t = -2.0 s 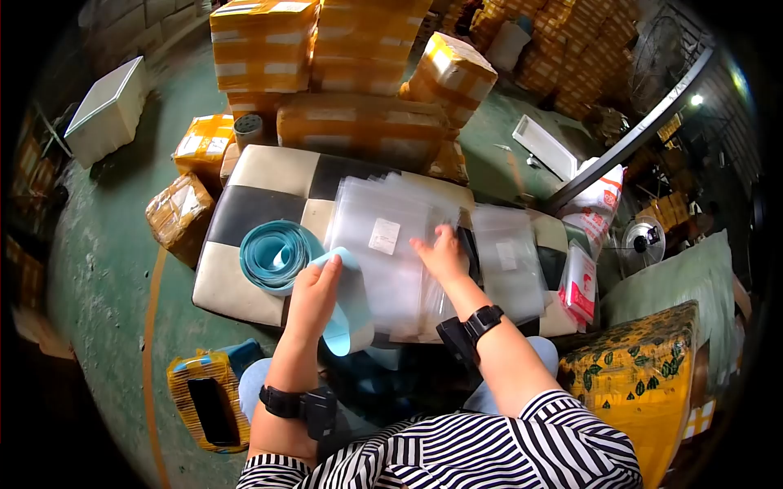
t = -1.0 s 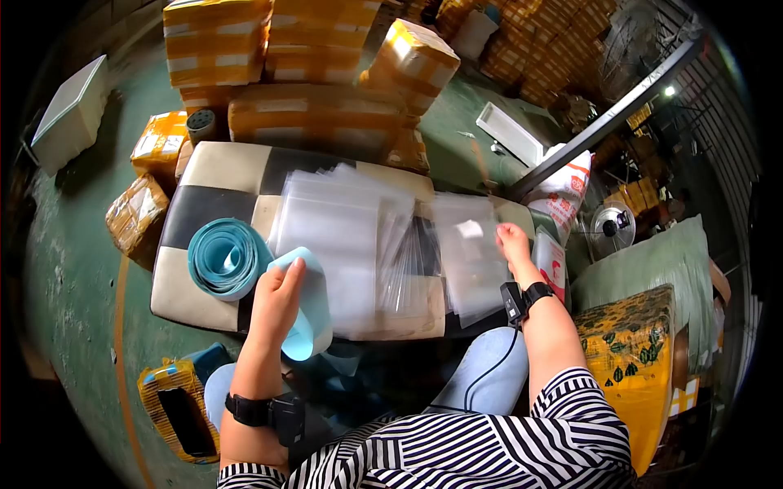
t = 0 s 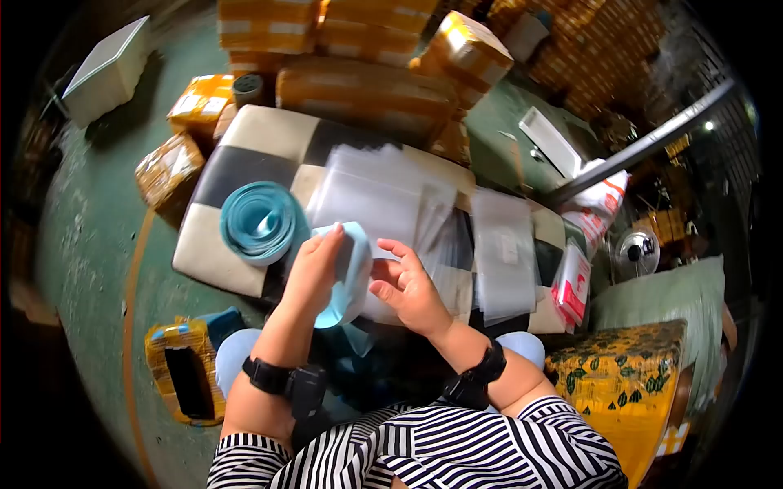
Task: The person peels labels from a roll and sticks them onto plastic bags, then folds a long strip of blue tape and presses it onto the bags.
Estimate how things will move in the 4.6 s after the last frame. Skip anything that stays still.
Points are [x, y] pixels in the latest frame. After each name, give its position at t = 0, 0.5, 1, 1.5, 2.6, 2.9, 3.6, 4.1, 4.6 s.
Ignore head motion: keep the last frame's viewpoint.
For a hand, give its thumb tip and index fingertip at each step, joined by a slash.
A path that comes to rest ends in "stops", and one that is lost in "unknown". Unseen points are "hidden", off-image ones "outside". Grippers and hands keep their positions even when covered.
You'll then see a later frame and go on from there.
blue label backing strip: [351, 263] [339, 236] [329, 240] [326, 235] [318, 244] [331, 245] [336, 244] [344, 248] [342, 250]
clear plastic bag: [376, 232] [376, 232] [376, 232] [376, 232] [373, 239] [382, 247] [404, 252] stops
small white label: hidden hidden hidden [374, 280] [371, 218] [376, 221] [403, 232] stops
left hand: [335, 227]/[352, 240] [358, 243]/[369, 265] [351, 242]/[361, 267] [317, 224]/[332, 243] [304, 222]/[305, 248] [320, 223]/[318, 248] [326, 226]/[322, 250] [337, 229]/[334, 249] [334, 233]/[327, 256]
right hand: [373, 284]/[380, 247] [375, 271]/[370, 257] [374, 272]/[372, 259] [399, 275]/[401, 272] [399, 203]/[420, 198] [404, 246]/[424, 249] [443, 234]/[448, 219] [379, 247]/[392, 212] [433, 236]/[460, 215]

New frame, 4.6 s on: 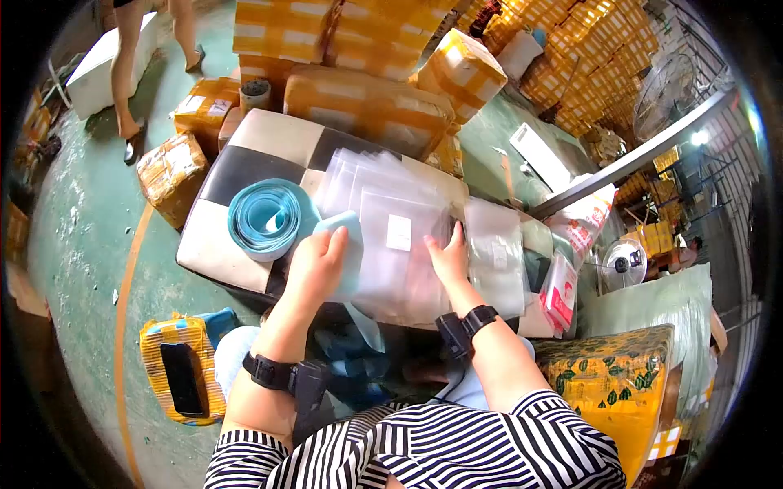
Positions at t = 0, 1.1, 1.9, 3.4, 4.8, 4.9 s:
clear plastic bag: [403, 254] [491, 243] [496, 257] stops
small white label: [399, 232] [486, 217] [498, 249] stops
small white label: hidden hidden hidden [358, 278] [410, 219] [401, 220]
left hand: [343, 230]/[335, 253] [348, 232]/[339, 251] [347, 223]/[360, 237] [338, 227]/[351, 251] [323, 218]/[335, 236] [325, 219]/[336, 238]
right hand: [429, 240]/[455, 222] [524, 219]/[521, 220] [461, 247]/[460, 234] [376, 268]/[375, 260] [415, 207]/[419, 205] [409, 206]/[413, 205]

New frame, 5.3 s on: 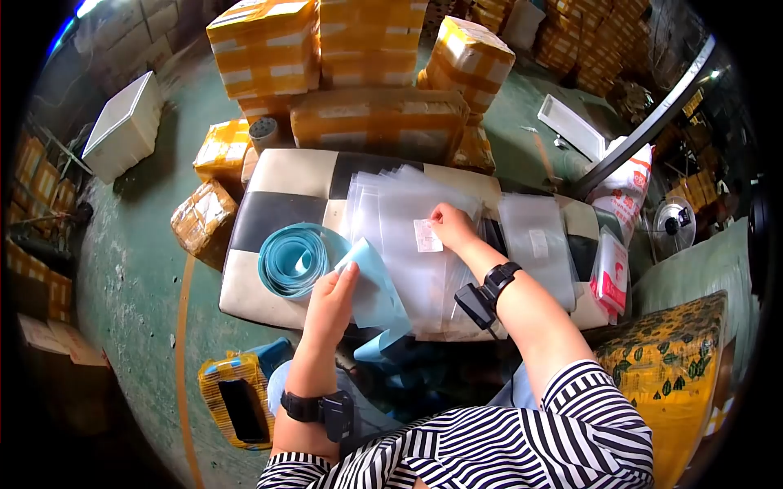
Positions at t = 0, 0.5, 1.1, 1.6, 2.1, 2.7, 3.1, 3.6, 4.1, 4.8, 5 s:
blue label backing strip: [373, 281] [372, 284] [369, 284] [370, 289] [383, 280] [372, 280] [376, 281] [370, 282] [356, 257] [356, 271] [357, 263]
clear plastic bag: [418, 254] [418, 254] [436, 258] [498, 228] [535, 260] stops
small white label: [428, 236] [431, 235] [435, 234] [502, 195] [535, 248] stops
left hand: [351, 263]/[366, 278] [357, 267]/[372, 284] [351, 262]/[364, 283] [341, 258]/[360, 269] [358, 256]/[372, 267] [356, 266]/[370, 276] [373, 283]/[387, 293] [344, 264]/[361, 266] [361, 267]/[370, 280] [344, 260]/[361, 282] [333, 259]/[352, 266]
right hand: [431, 222]/[436, 218] [417, 252]/[419, 226] [460, 237]/[473, 228] [543, 193]/[536, 193] [559, 247]/[560, 251] [389, 313]/[383, 301] [395, 299]/[397, 279] [405, 290]/[402, 272] [386, 291]/[376, 275] [383, 291]/[379, 284] [386, 304]/[381, 305]

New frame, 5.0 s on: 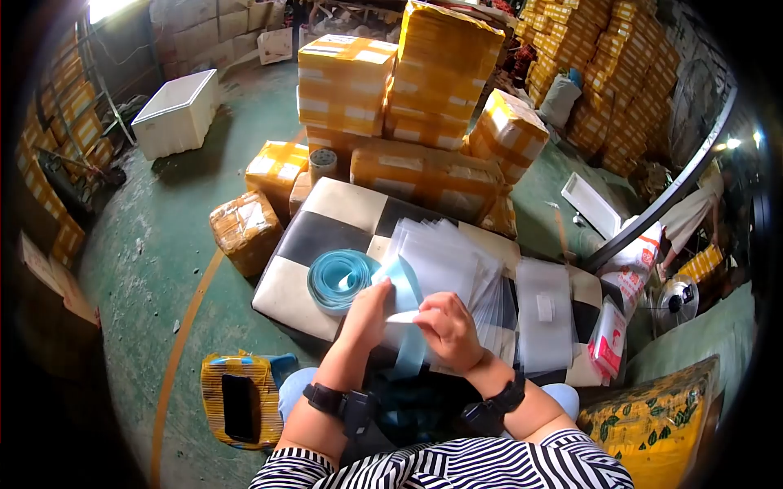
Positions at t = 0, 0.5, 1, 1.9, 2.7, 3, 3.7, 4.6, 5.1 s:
blue label backing strip: [403, 286] [379, 285] [386, 281] [386, 285] [394, 287] [398, 286] [406, 290] [410, 293] [404, 284]
clear plastic bag: [439, 276] [439, 276] [439, 276] [439, 276] [445, 301] [459, 302] [541, 319] stops
small white label: [404, 318] [503, 290] [434, 281] hidden [446, 283] [459, 289] [543, 309] stops
left hand: [384, 279]/[397, 288] [349, 266]/[358, 262] [367, 267]/[380, 272] [370, 272]/[387, 276] [375, 270]/[389, 283] [377, 270]/[390, 279] [386, 277]/[393, 281] [411, 306]/[418, 316] [411, 292]/[407, 306]
right hand: [426, 320]/[424, 318] [517, 274]/[516, 272] [443, 272]/[447, 271] [423, 293]/[433, 265] [482, 290]/[485, 294] [496, 289]/[491, 291] [576, 305]/[580, 294] [424, 306]/[427, 283] [432, 312]/[431, 307]

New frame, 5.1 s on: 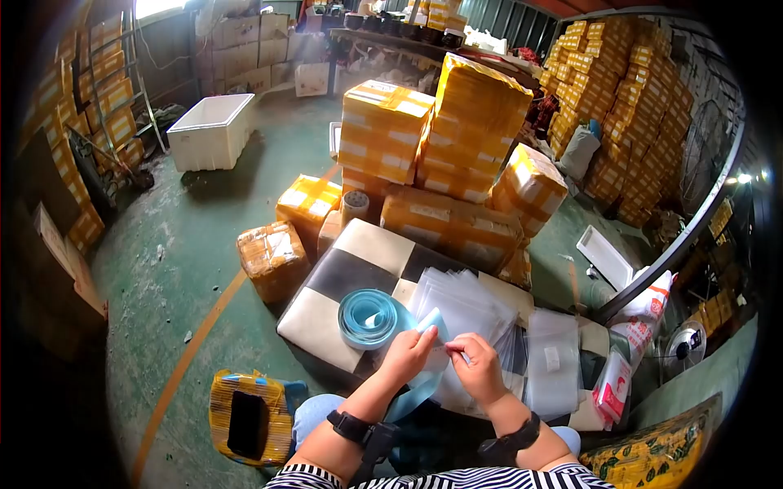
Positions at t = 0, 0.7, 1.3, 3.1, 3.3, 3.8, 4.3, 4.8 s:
blue label backing strip: [431, 325] [402, 315] [418, 319] [411, 339] [414, 345] [437, 340] [434, 335] [442, 330]
clear plastic bag: [464, 328] [464, 328] [464, 328] [463, 354] [482, 353] [548, 369] [555, 362] [555, 362]
small white label: [440, 355] [483, 337] [453, 331] [457, 346] [473, 343] [549, 357] stops
left hand: [437, 333]/[430, 345] [376, 309]/[387, 302] [405, 314]/[415, 325] [391, 331]/[400, 311] [393, 337]/[401, 311] [422, 317]/[425, 328] [421, 327]/[425, 330] [448, 347]/[441, 356]
right hand: [453, 352]/[453, 347] [496, 324]/[496, 324] [460, 320]/[467, 317] [493, 355]/[497, 353] [513, 350]/[509, 348] [577, 357]/[577, 359] [461, 367]/[463, 347] [446, 356]/[446, 347]

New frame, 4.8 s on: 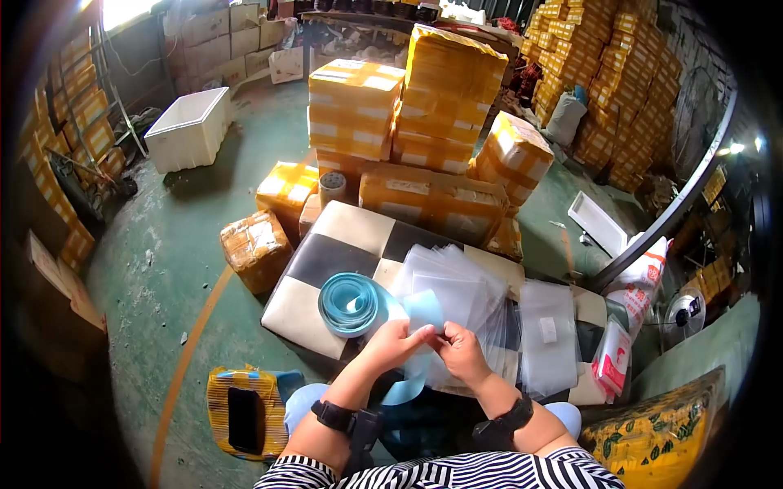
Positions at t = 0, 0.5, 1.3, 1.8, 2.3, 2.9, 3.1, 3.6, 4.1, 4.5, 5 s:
blue label backing strip: [422, 311] [421, 311] [423, 309] [384, 306] [400, 307] [404, 307] [404, 311] [401, 312] [409, 314] [413, 315] [410, 302]
clear plastic bag: [447, 309] [447, 309] [447, 309] [447, 309] [447, 309] [447, 309] [447, 309] [454, 325] [540, 344] [541, 332] [541, 332]
small white label: hidden hidden [426, 338] [516, 295] [450, 307] [449, 305] [449, 305] [456, 306] [538, 328] [531, 328] [511, 328]
left hand: [429, 329]/[423, 338] [417, 318]/[415, 331] [407, 310]/[417, 325] [358, 290]/[367, 283] [382, 296]/[392, 299] [385, 297]/[400, 302] [386, 296]/[400, 303] [382, 295]/[396, 304] [392, 296]/[401, 304] [399, 298]/[413, 309] [413, 314]/[415, 328]
right hand: [428, 338]/[427, 328] [440, 335]/[439, 324] [441, 336]/[440, 329] [533, 292]/[534, 287] [456, 292]/[458, 293] [445, 311]/[452, 289] [453, 309]/[462, 290] [492, 311]/[494, 310] [568, 318]/[566, 318] [536, 311]/[540, 297] [421, 335]/[425, 320]

